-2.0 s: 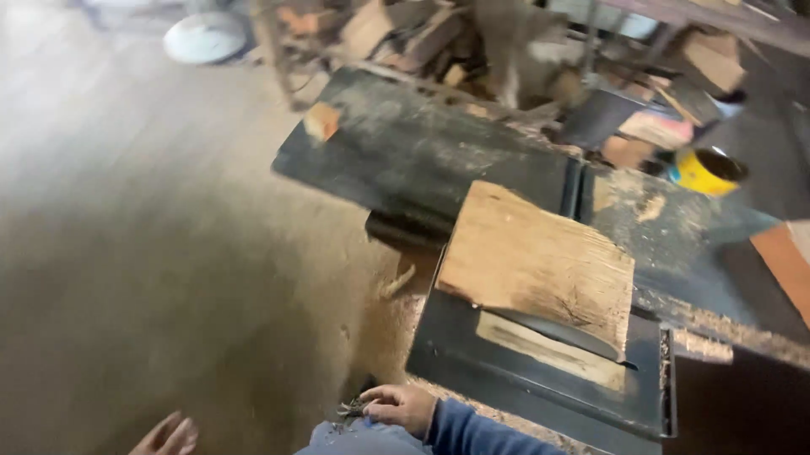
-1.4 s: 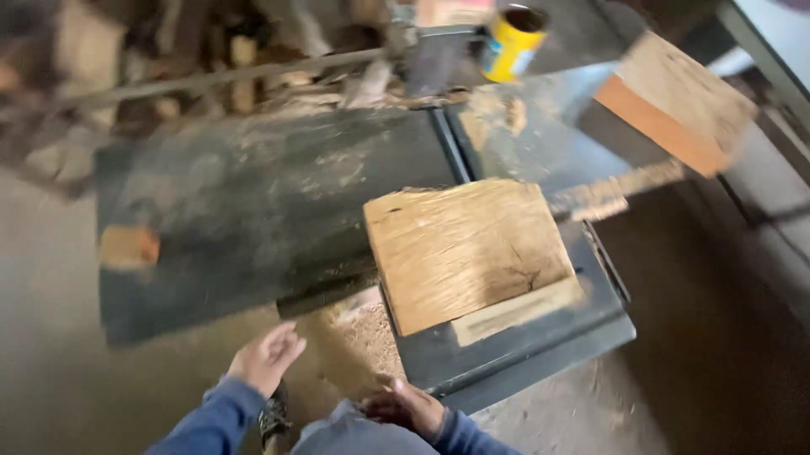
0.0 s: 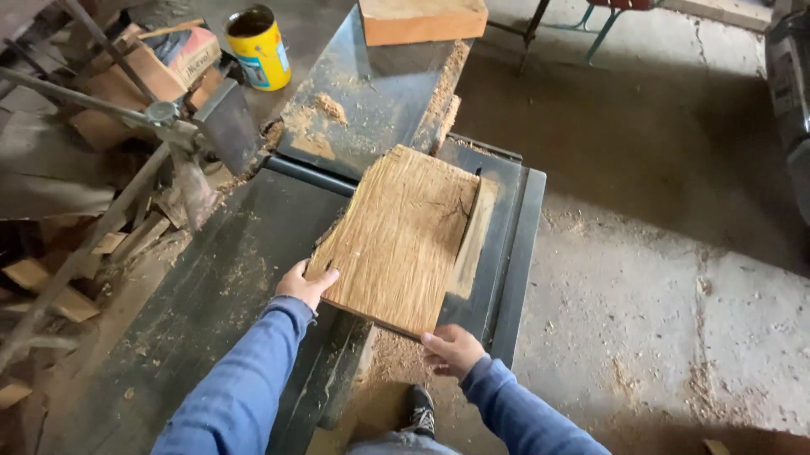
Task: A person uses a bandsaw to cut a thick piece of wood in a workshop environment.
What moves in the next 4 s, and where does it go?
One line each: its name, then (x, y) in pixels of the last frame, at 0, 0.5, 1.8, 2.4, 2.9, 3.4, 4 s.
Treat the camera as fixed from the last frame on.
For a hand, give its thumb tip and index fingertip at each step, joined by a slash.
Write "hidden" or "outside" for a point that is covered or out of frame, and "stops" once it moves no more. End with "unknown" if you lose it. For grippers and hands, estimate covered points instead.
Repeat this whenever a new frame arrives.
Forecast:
thick wood slab with a curved bark edge: (397, 240) (386, 257) (333, 406) (329, 399) (304, 438) outside (345, 441)
left hand: (335, 273)/(306, 265) (323, 294)/(293, 282) outside outside outside outside outside
right hand: (424, 336)/(427, 343) (417, 355)/(419, 374) outside outside/(408, 428) outside/(385, 439) outside outside

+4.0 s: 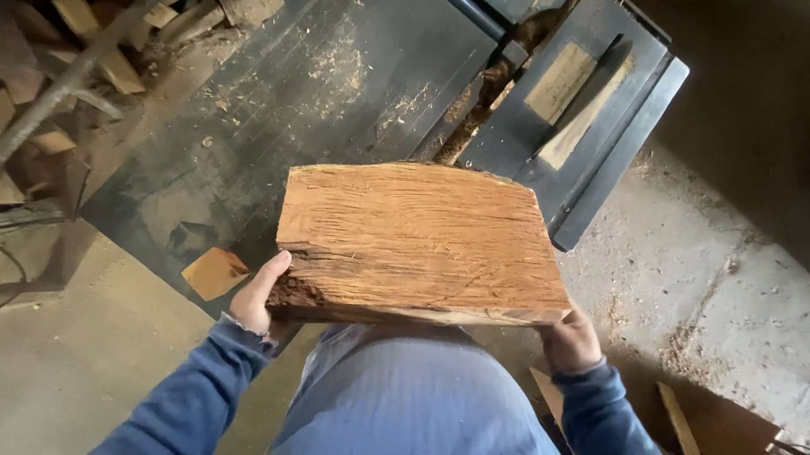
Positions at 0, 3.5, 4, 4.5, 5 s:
thick wood slab with a curved bark edge: (418, 243) outside outside outside outside
left hand: (289, 265)/(304, 254) outside outside outside outside
right hand: (531, 313)/(526, 290) outside outside outside outside

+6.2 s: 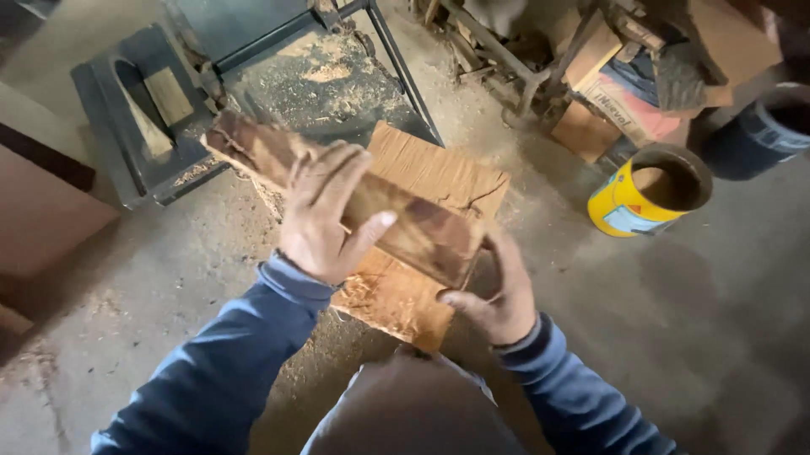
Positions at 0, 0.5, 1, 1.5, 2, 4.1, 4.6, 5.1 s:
thick wood slab with a curved bark edge: (348, 202) (414, 207) (415, 208) (377, 207) (353, 217) (243, 238) (207, 215) (306, 235)
left hand: (389, 209)/(368, 155) (427, 201)/(413, 173) (425, 197)/(415, 169) (390, 180)/(402, 171) (359, 191)/(379, 164) (140, 185)/(211, 192) (165, 189)/(213, 193) (176, 184)/(207, 209)
right hand: (435, 304)/(483, 220) (513, 335)/(522, 309) (512, 365)/(512, 335) (503, 353)/(494, 316) (481, 315)/(498, 245) unknown

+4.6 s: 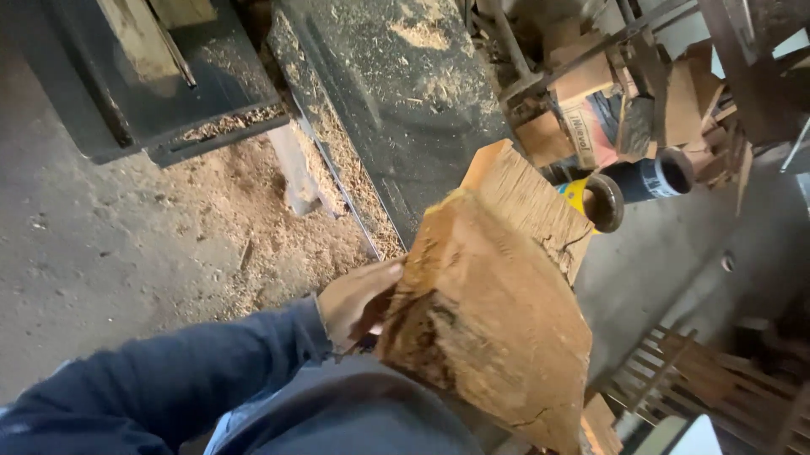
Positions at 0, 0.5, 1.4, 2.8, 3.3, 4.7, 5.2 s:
thick wood slab with a curved bark edge: (487, 322) (468, 293) (475, 302) (325, 267) (260, 197) (249, 147) (242, 135)
left hand: (408, 268)/(421, 256) (376, 238)/(400, 271) (392, 265)/(382, 251) (170, 274)/(203, 255) (146, 273)/(159, 254) (132, 180)/(130, 193) (125, 175)/(124, 185)

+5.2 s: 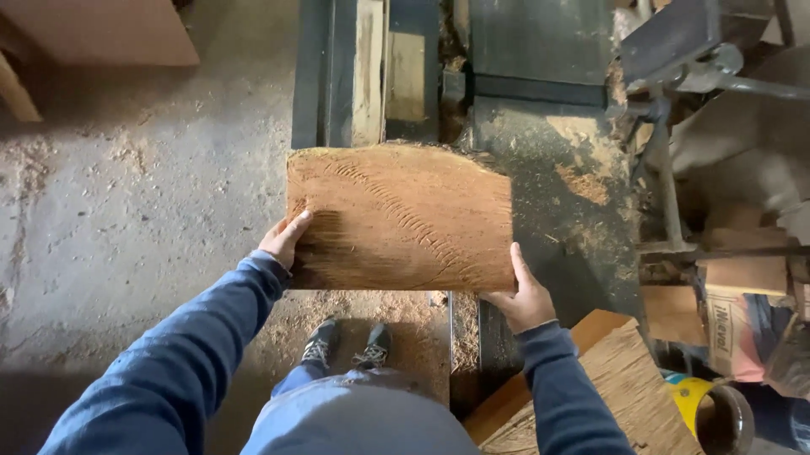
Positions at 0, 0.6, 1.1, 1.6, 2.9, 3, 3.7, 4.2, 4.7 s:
thick wood slab with a curved bark edge: (400, 219) (400, 212) (400, 207) (398, 206) (396, 200) (396, 200) (405, 207) (401, 212) (396, 202)
left hand: (311, 214)/(304, 215) (322, 207)/(312, 211) (320, 205)/(312, 207) (311, 205)/(306, 207) (310, 198)/(297, 203) (310, 197)/(296, 201) (349, 267)/(359, 225) (345, 282)/(347, 219) (340, 275)/(347, 213)
right hand: (479, 291)/(514, 243) (479, 282)/(513, 238) (483, 275)/(516, 234) (477, 276)/(513, 232) (408, 280)/(418, 215) (408, 280)/(418, 214) (416, 283)/(425, 219) (412, 284)/(422, 224) (414, 280)/(419, 217)

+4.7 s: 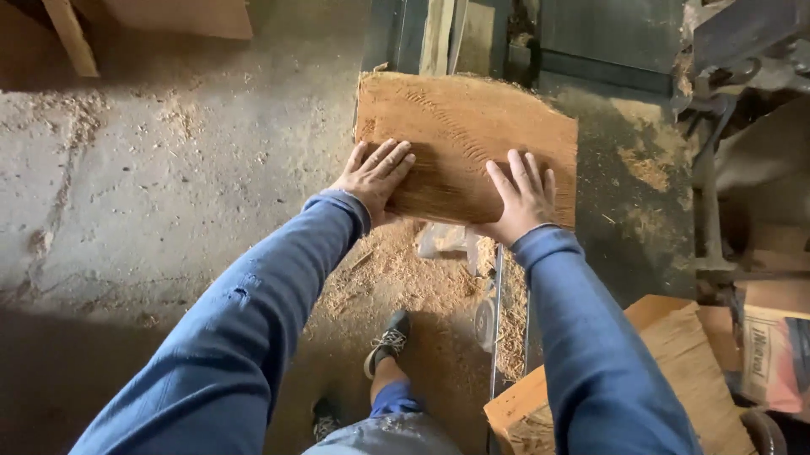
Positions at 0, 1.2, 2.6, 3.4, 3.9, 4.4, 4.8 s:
thick wood slab with a curved bark edge: (464, 149) (461, 135) (459, 112) (460, 99) (459, 92) (459, 85) (459, 78)
left hand: (396, 222)/(413, 157) (394, 209)/(414, 141) (395, 190)/(414, 125) (395, 178)/(416, 111) (397, 172)/(418, 106) (397, 166)/(417, 100) (398, 161)/(418, 94)
right hand: (473, 232)/(488, 164) (471, 218)/(487, 149) (470, 200)/(485, 129) (469, 188)/(486, 117) (468, 182)/(486, 110) (471, 176)/(486, 105) (471, 171)/(486, 99)

